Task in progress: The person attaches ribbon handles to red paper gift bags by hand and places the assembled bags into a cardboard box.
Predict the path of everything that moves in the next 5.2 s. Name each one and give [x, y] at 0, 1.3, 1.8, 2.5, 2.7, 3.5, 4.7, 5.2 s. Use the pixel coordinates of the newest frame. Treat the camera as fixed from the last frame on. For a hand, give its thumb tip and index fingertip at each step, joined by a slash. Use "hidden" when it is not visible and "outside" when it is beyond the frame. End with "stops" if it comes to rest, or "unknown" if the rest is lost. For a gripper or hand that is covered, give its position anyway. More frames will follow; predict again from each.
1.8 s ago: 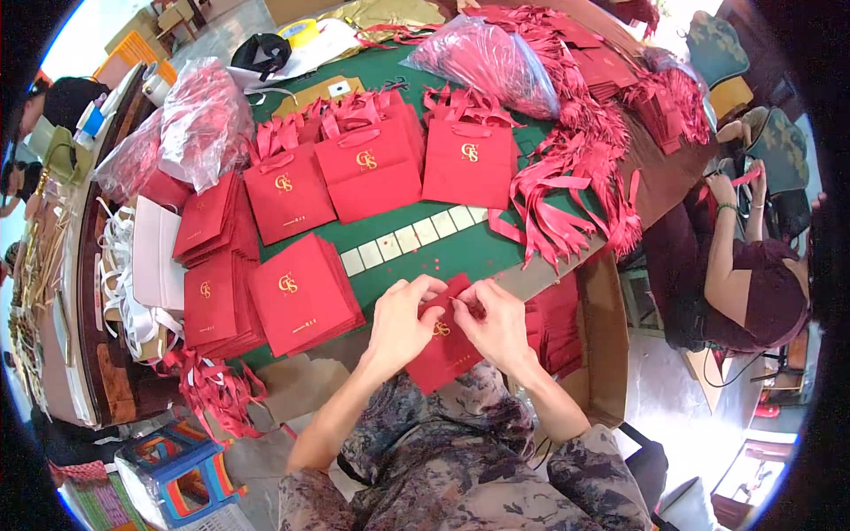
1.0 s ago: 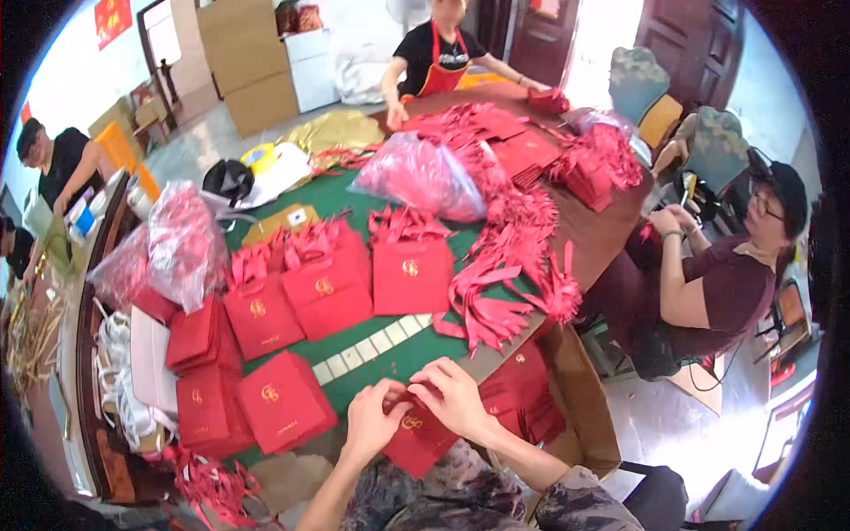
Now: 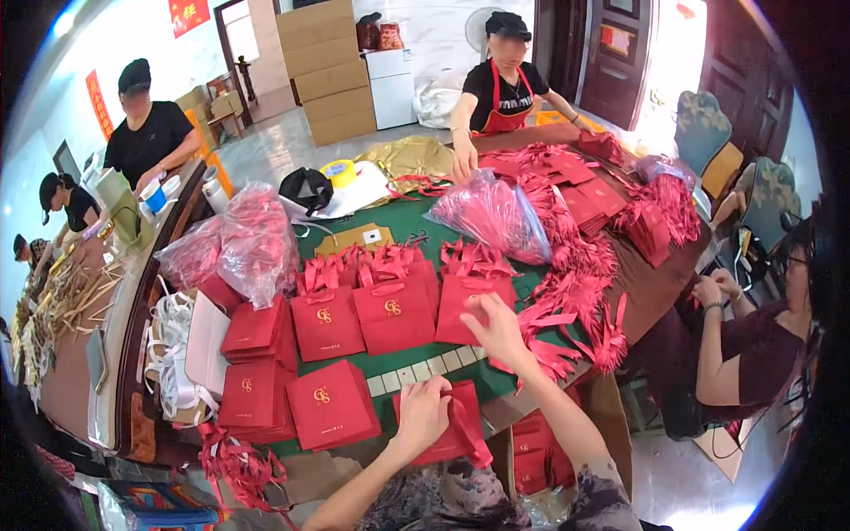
small red paper gift bag: [471, 307] [469, 186] hidden hidden hidden hidden hidden hidden
tall red paper gift bag: hidden hidden hidden hidden hidden [607, 416] [336, 392] [336, 392]
red ribbon handle: [466, 427] [470, 419] [463, 412] [440, 427] [440, 427] [440, 427] hidden hidden
left hand: [447, 399]/[446, 389] [449, 405]/[445, 395] [441, 395]/[439, 390] [418, 379]/[412, 363] [404, 402]/[402, 382] [422, 424]/[424, 411] [440, 395]/[429, 374] [464, 415]/[462, 406]
right hand: [461, 322]/[468, 308] [498, 188]/[503, 190] [476, 389]/[478, 379] [532, 479]/[541, 465] [528, 471]/[536, 455] [604, 444]/[605, 440] [454, 382]/[459, 370] [478, 395]/[478, 393]

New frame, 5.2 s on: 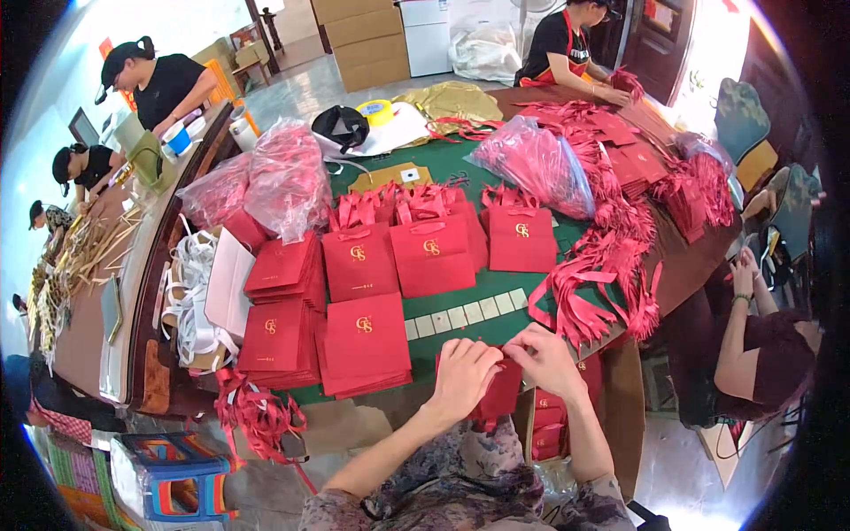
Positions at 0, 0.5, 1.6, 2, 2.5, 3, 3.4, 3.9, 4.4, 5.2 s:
small red paper gift bag: [489, 385] [478, 390] [491, 380] [487, 367] [481, 360] [481, 360] [481, 360] [481, 360] [481, 360] [495, 372]
red ribbon handle: hidden hidden [499, 373] [496, 367] [497, 350] [500, 352] [500, 348] [507, 350] [508, 351] [515, 353]
left hand: [497, 368]/[496, 358] [497, 377]/[500, 372] [462, 352]/[473, 341] [456, 340]/[467, 328] [481, 397]/[481, 383] [471, 404]/[475, 393] [476, 405]/[470, 394] [455, 369]/[448, 334] [450, 366]/[449, 347] [460, 366]/[465, 359]
right hand: [513, 347]/[513, 345] [507, 364]/[506, 360] [539, 328]/[539, 323] [499, 416]/[512, 407] [512, 383]/[506, 384] [498, 407]/[512, 392] [482, 400]/[483, 392] [488, 386]/[489, 377] [486, 384]/[488, 375] [480, 374]/[482, 367]

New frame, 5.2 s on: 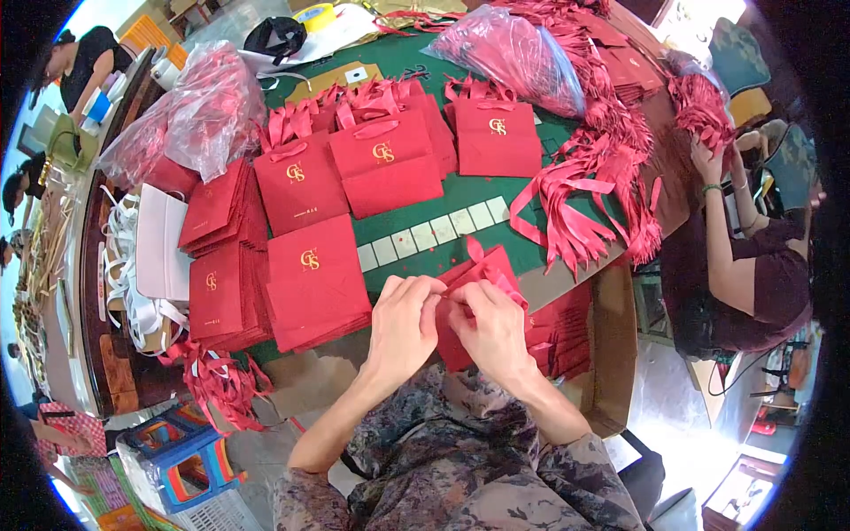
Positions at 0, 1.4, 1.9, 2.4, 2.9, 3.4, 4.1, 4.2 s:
small red paper gift bag: [475, 305] [465, 325] [463, 321] [469, 323] [467, 320] [467, 316] stops
red ribbon handle: [499, 280] [486, 333] [467, 333] [456, 322] stops
left hand: [433, 300]/[438, 290] [439, 301]/[455, 293] [436, 289]/[442, 277] [453, 264]/[433, 263] [450, 250]/[445, 251] [461, 249]/[460, 247] [470, 253]/[465, 247] [470, 253]/[466, 247]
right hand: [458, 307]/[459, 299] [466, 292]/[462, 287] [453, 253]/[451, 260] [497, 236]/[516, 241] [496, 246]/[504, 238] [494, 250]/[498, 245] [484, 247]/[486, 239] [483, 246]/[483, 239]

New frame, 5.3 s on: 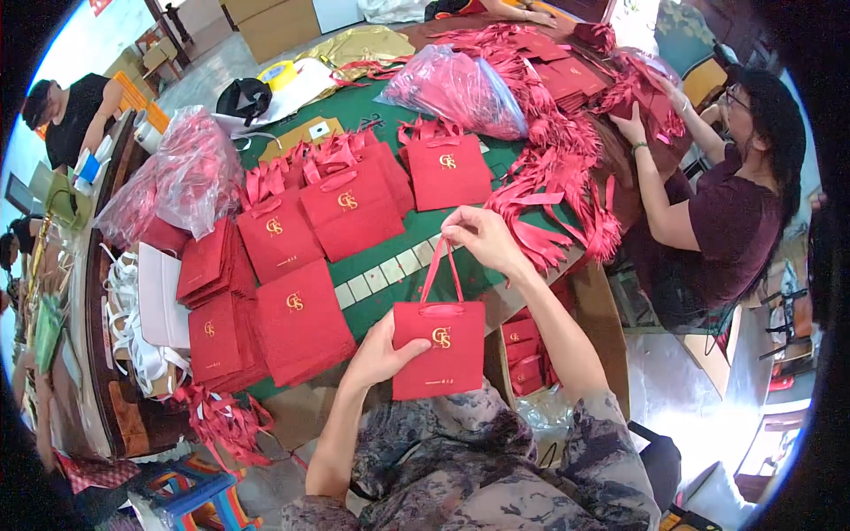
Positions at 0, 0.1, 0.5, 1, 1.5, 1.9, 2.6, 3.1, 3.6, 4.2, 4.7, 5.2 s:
small red paper gift bag: [438, 349] [436, 350] [408, 312] [428, 334] [444, 339] [445, 338] [439, 343] [427, 341] [428, 340] [435, 334] [426, 338] [436, 335]
red ribbon handle: [442, 252] [445, 250] [392, 260] [440, 251] [413, 259] [412, 265] [407, 276] [417, 271] [398, 264] [396, 265] [395, 263] [399, 281]
red ribbon handle: hidden hidden hidden [504, 264] [507, 272] [511, 276] [493, 297] [480, 312] [443, 307] [484, 289] [430, 292] [446, 307]
left hand: [429, 342]/[422, 315] [424, 338]/[416, 312] [412, 336]/[401, 285] [443, 324]/[434, 285] [440, 327]/[427, 299] [441, 325]/[441, 311] [436, 322]/[432, 307] [442, 323]/[446, 315] [423, 317]/[412, 304] [414, 317]/[402, 293] [393, 324]/[389, 308] [392, 326]/[394, 318]
right hand: [447, 231]/[446, 231] [460, 233]/[458, 229] [513, 283]/[510, 273] [502, 301]/[505, 293] [462, 320]/[460, 311] [460, 317]/[462, 306] [453, 306]/[457, 295] [453, 309]/[454, 305] [434, 261]/[439, 260] [518, 221]/[522, 216] [416, 325]/[418, 316] [419, 342]/[422, 335]

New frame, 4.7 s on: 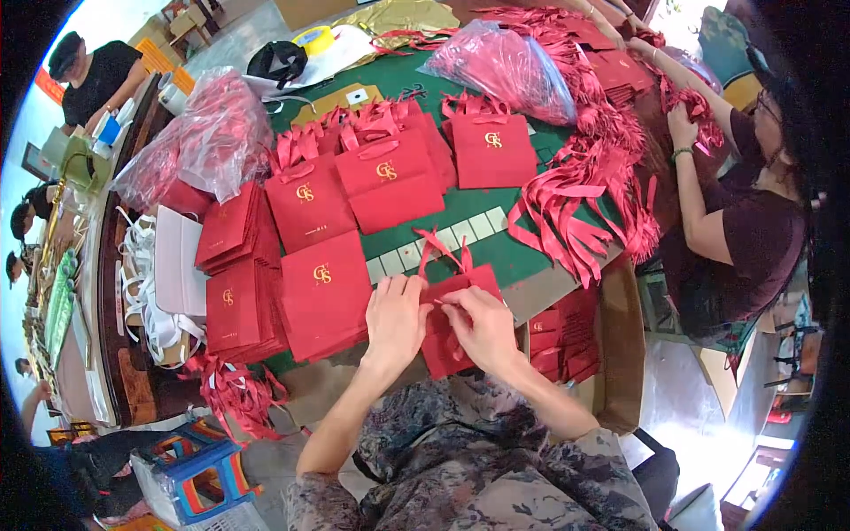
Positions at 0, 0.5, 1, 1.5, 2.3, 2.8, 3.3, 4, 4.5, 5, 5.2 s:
small red paper gift bag: [458, 323] [470, 322] [470, 322] [476, 318] [472, 317] [474, 316] [476, 313] [481, 306] [481, 306] [492, 298] [494, 302]
red ribbon handle: [432, 240] [435, 261] [435, 261] [437, 256] [428, 255] [429, 254] [427, 249] [426, 248] [426, 248] [435, 254] [438, 253]
red ribbon handle: [466, 275] [481, 292] [484, 295] [485, 290] [484, 289] [484, 288] [481, 288] [489, 286] [491, 286] [496, 279] [486, 289]
left hand: [424, 304]/[420, 287] [423, 306]/[425, 299] [426, 312]/[431, 306] [434, 314]/[441, 305] [422, 314]/[426, 299] [426, 315]/[431, 300] [424, 313]/[432, 300] [427, 301]/[428, 297] [436, 305]/[437, 300] [442, 304]/[445, 298] [445, 304]/[445, 296]
right hand: [448, 308]/[451, 299] [450, 326]/[453, 319] [449, 327]/[457, 323] [450, 323]/[458, 320] [456, 321]/[461, 317] [448, 321]/[456, 317] [447, 317]/[452, 312] [468, 312]/[469, 304] [458, 316]/[463, 310] [460, 311]/[465, 303] [456, 307]/[462, 296]

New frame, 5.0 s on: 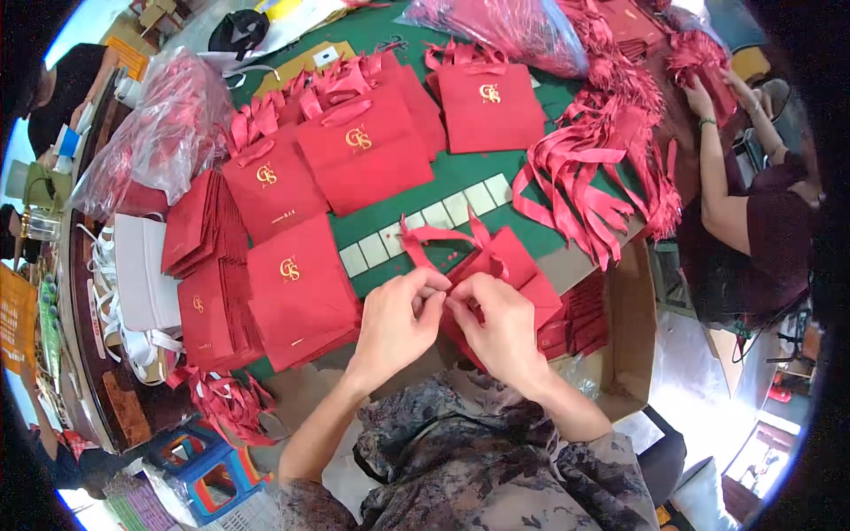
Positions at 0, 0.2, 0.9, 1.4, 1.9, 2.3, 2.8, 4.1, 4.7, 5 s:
small red paper gift bag: [495, 292] [498, 297] [468, 328] [484, 310] [478, 323] [471, 326] [473, 293] [477, 69] [489, 113] [489, 113]
red ribbon handle: [425, 235] [429, 234] hidden hidden hidden hidden [470, 225] hidden hidden hidden
red ribbon handle: [499, 264] [488, 276] [451, 311] [474, 295] [466, 318] [459, 326] [477, 289] hidden hidden hidden
red ribbon handle: hidden hidden hidden hidden hidden hidden hidden [532, 213] [559, 198] [509, 233]
left hand: [436, 295]/[439, 287] [439, 295]/[439, 285] [446, 291]/[436, 276] [452, 246]/[437, 235] [467, 258]/[464, 244] [463, 261]/[456, 247] [444, 283]/[434, 253] [450, 66]/[450, 59] [493, 180]/[485, 155] [472, 278]/[478, 256]
right hand: [458, 303]/[463, 295] [453, 300]/[459, 287] [435, 258]/[440, 253] [482, 222]/[503, 220] [482, 258]/[488, 250] [478, 261]/[477, 245] [499, 217]/[496, 216] [549, 238]/[551, 224] [525, 249]/[522, 239] [476, 268]/[472, 265]

